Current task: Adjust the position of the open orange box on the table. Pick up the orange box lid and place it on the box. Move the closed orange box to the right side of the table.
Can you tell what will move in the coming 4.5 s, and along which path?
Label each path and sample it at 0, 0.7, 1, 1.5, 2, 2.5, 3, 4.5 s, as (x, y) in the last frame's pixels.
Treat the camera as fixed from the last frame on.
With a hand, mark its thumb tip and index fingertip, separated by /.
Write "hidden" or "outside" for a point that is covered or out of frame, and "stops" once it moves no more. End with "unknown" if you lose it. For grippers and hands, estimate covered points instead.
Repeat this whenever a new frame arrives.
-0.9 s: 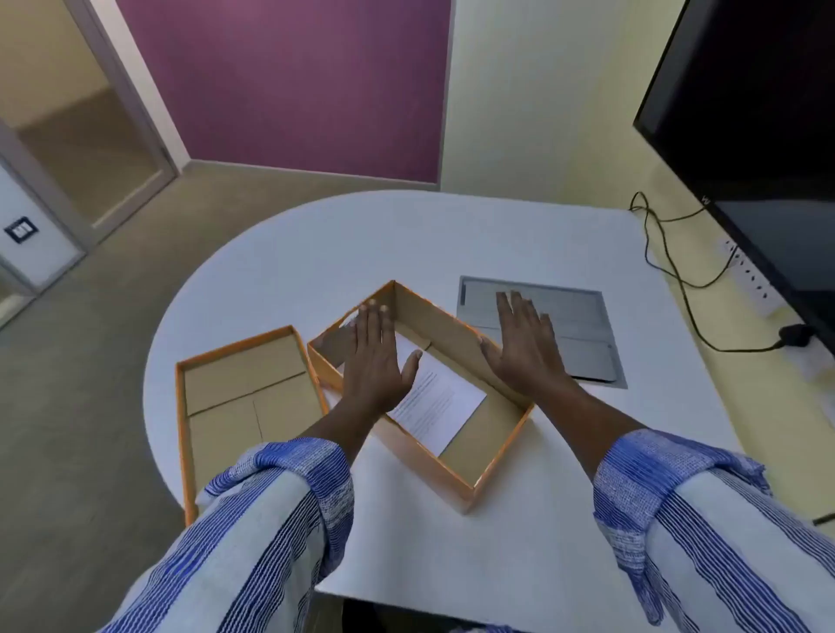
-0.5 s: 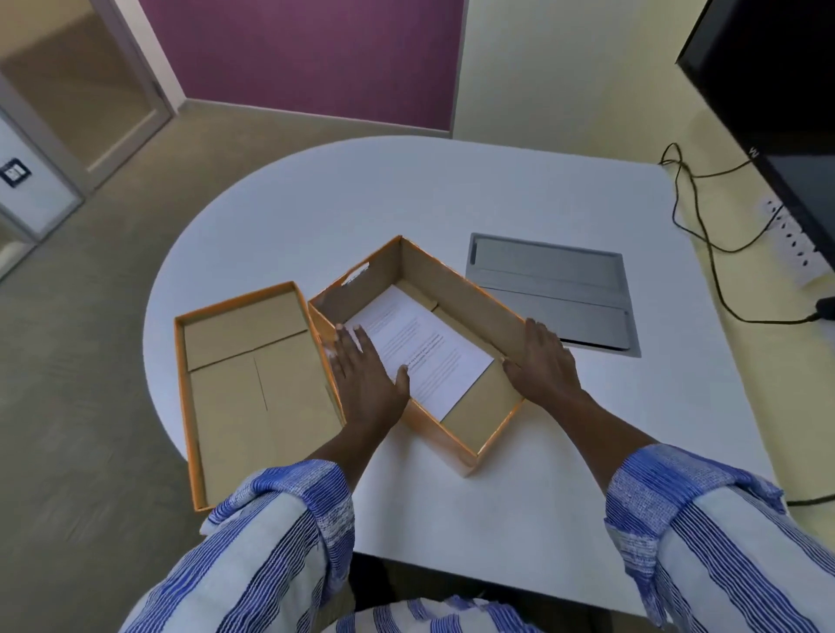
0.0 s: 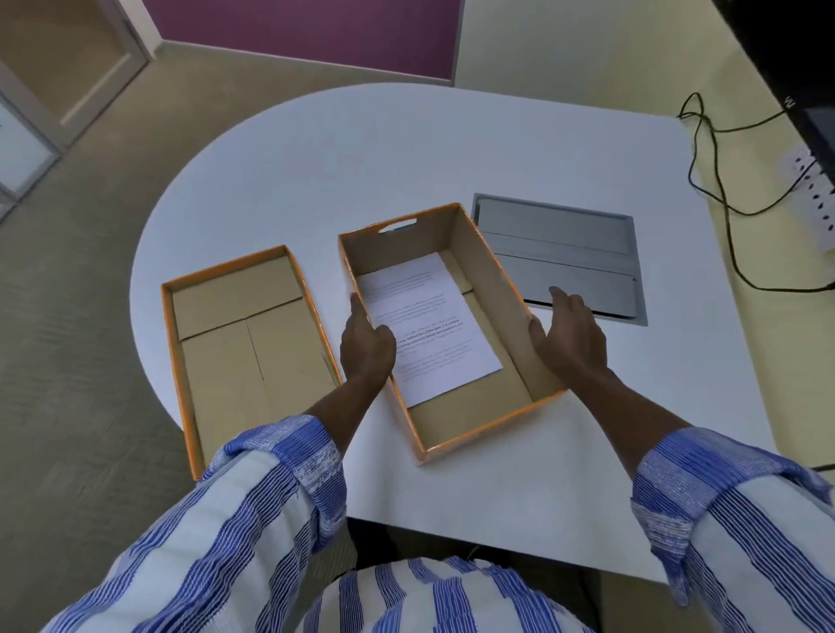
orange cardboard box: (447, 329) (458, 350) (455, 357) stops
orange box lid: (250, 356) (250, 356) (245, 340) (240, 321) (292, 200) (457, 60) (460, 217) (468, 338)
left hand: (378, 328)/(351, 295) (370, 299)/(367, 298) (346, 347)/(324, 351) (333, 337)/(326, 340) (342, 219)/(328, 234) (430, 125)/(425, 152) (439, 222)/(440, 247) (397, 388)/(364, 394)
right hand: (534, 322)/(556, 294) (515, 330)/(542, 305) (443, 328)/(464, 303) (406, 392)/(428, 366) (406, 306)/(411, 312) (485, 207)/(456, 236) (492, 250)/(481, 268) (515, 398)/(530, 409)

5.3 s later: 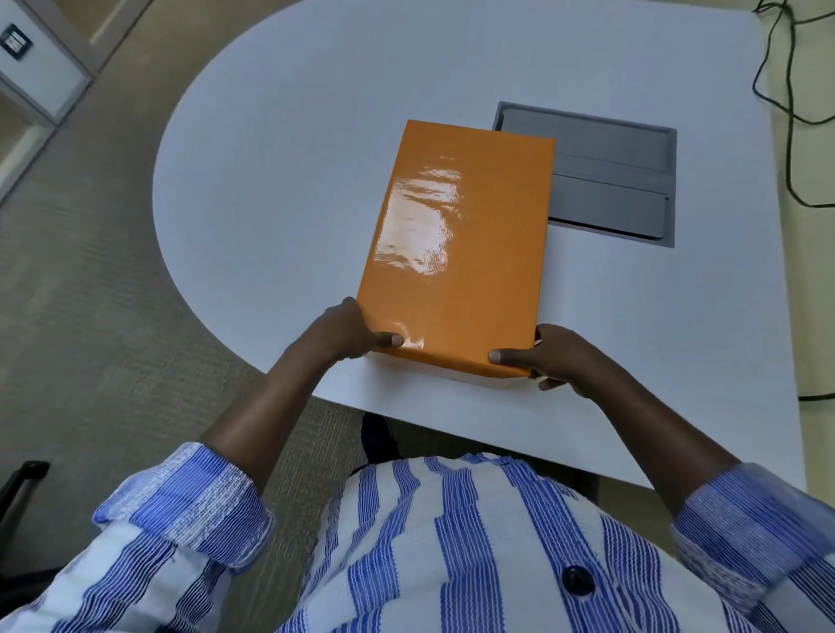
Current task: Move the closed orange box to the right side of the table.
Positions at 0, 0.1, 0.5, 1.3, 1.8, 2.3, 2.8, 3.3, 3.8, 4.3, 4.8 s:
orange cardboard box: (450, 352) (450, 352) (450, 352) (450, 352) (444, 243) (528, 263) (682, 321) (731, 327) (753, 329) (810, 343) (824, 353)
orange box lid: (462, 243) (462, 244) (460, 242) (461, 245) (459, 249) (528, 263) (664, 316) (688, 322) (710, 323) (774, 339) (802, 348)
left hand: (408, 339)/(374, 310) (408, 339)/(378, 310) (410, 298)/(365, 276) (452, 218)/(423, 170) (389, 205)/(418, 222) (465, 228)/(478, 244) (601, 274)/(596, 285) (612, 273)/(612, 285) (624, 275)/(643, 285) (683, 288)/(680, 305) (705, 297)/(687, 308)
right hand: (489, 354)/(514, 342) (490, 352)/(515, 339) (493, 286)/(530, 279) (467, 219)/(513, 187) (527, 225)/(513, 252) (599, 241)/(584, 268) (758, 297)/(723, 324) (673, 290)/(714, 257) (652, 310)/(685, 269) (712, 322)/(749, 282) (737, 328)/(777, 290)

